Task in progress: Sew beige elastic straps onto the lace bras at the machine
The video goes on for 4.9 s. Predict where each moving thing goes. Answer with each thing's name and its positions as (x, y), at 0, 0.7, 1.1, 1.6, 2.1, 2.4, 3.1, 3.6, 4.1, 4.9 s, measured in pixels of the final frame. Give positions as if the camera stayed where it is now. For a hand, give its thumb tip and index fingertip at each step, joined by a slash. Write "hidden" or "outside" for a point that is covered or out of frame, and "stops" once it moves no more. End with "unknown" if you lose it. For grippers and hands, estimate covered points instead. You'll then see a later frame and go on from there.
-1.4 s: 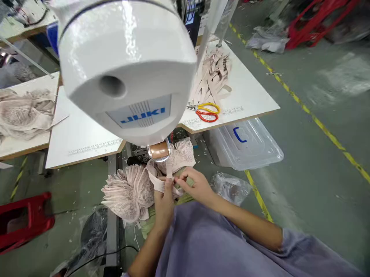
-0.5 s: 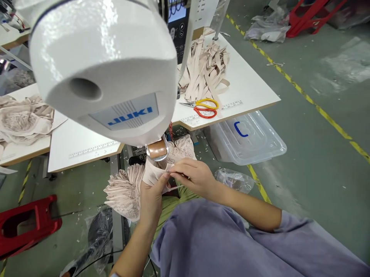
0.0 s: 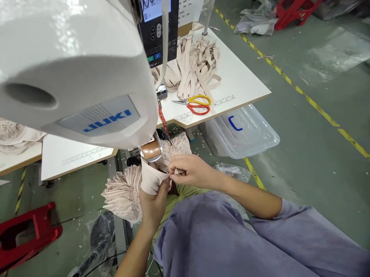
beige lace bra: (163, 165) (164, 160) (165, 159) (167, 157) (166, 154) (161, 164) (150, 157) (149, 154) (146, 155) (157, 158)
beige elastic strap: (170, 172) (170, 172) (174, 168) (177, 167) (176, 163) (174, 164) (157, 147) (165, 147) (157, 144) hidden
left hand: (168, 178)/(167, 172) (167, 173)/(167, 175) (172, 174)/(171, 166) (172, 175)/(172, 175) (171, 166)/(169, 170) (161, 174)/(160, 168) (153, 171)/(152, 157) (158, 169)/(155, 151) (160, 167)/(157, 150) (154, 165)/(151, 148)
right hand: (172, 175)/(173, 178) (173, 174)/(171, 175) (178, 171)/(176, 168) (175, 175)/(174, 175) (172, 170)/(171, 171) (171, 169)/(170, 170) (156, 151)/(164, 150) (160, 147)/(156, 151) (162, 148)/(155, 149) unknown

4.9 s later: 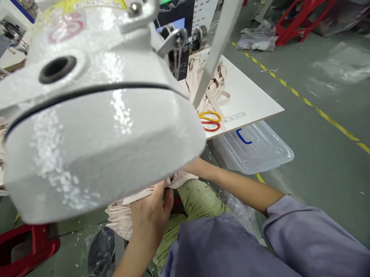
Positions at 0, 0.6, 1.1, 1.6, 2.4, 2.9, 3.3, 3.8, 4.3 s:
beige lace bra: (171, 182) (176, 177) (180, 173) (179, 173) (191, 177) (189, 173) (186, 175) (187, 176) (179, 180)
red and yellow scissors: (208, 121) (208, 121) (208, 121) (208, 121) (208, 121) (208, 121) (208, 121) (202, 120) (210, 201)
beige elastic strap: hidden hidden hidden hidden (207, 186) (176, 194) (171, 194) (170, 197) (164, 196)
left hand: (166, 189)/(164, 171) (168, 186)/(163, 165) (171, 184)/(166, 164) (173, 186)/(166, 165) (209, 234)/(210, 211) (177, 196)/(178, 206) (172, 197)/(177, 204) (165, 197)/(168, 209) (164, 195)/(169, 204)

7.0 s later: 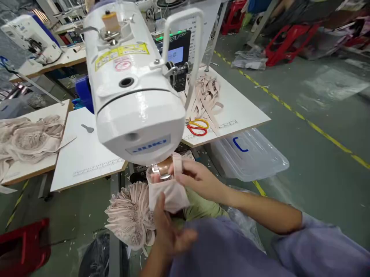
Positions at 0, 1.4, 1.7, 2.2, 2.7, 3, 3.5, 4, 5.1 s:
beige lace bra: (171, 189) (189, 168) (189, 168) (177, 168) (174, 170) (174, 168) (185, 182) (193, 183) (179, 218)
beige elastic strap: (177, 164) hidden hidden hidden hidden hidden (190, 168) (233, 140) hidden
right hand: (174, 175)/(172, 178) (162, 145)/(160, 144) (162, 146)/(162, 147) (171, 144)/(171, 145) (179, 158)/(178, 160) (181, 163)/(181, 164) (194, 172)/(190, 173) (268, 154)/(262, 156) (180, 239)/(183, 234)

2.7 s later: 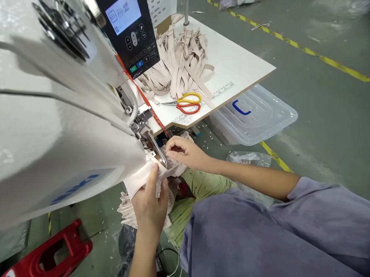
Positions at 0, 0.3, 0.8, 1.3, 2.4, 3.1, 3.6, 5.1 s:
beige lace bra: (165, 168) (164, 167) (178, 181) (192, 171) (181, 215) (199, 170) (187, 174) (176, 175)
beige elastic strap: hidden hidden (181, 162) (228, 112) hidden hidden hidden hidden
beige elastic strap: hidden hidden hidden hidden hidden (188, 71) (195, 162) (164, 149)
left hand: (162, 180)/(155, 165) (165, 180)/(146, 165) (210, 210)/(180, 186) (164, 187)/(161, 176) (167, 208)/(169, 209) (186, 173)/(189, 183) (197, 187)/(196, 172) (155, 176)/(155, 163)
right hand: (168, 153)/(168, 155) (170, 159)/(171, 159) (186, 167)/(184, 167) (275, 120)/(266, 124) (185, 240)/(188, 230) (187, 71)/(190, 68) (192, 162)/(180, 130) (161, 145)/(162, 147)

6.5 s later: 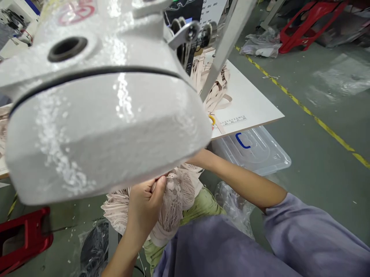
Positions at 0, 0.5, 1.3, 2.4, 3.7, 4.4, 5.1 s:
beige lace bra: (176, 192) (176, 190) (179, 187) (182, 186) (175, 185) (174, 184) (176, 187)
left hand: (164, 178)/(169, 172) (166, 175)/(169, 171) (159, 180)/(162, 174) (164, 181)/(167, 173) (151, 178)/(151, 171) (150, 176)/(148, 172) (157, 174)/(154, 173)

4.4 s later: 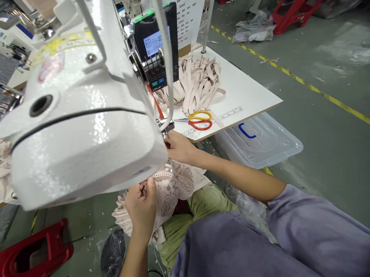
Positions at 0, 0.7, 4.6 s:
beige lace bra: (173, 185) (177, 187) (214, 183)
left hand: (151, 180)/(148, 176) (156, 177)/(155, 176) (178, 203)/(176, 202)
right hand: (158, 148)/(155, 147) (160, 149)/(157, 148) (186, 220)/(188, 219)

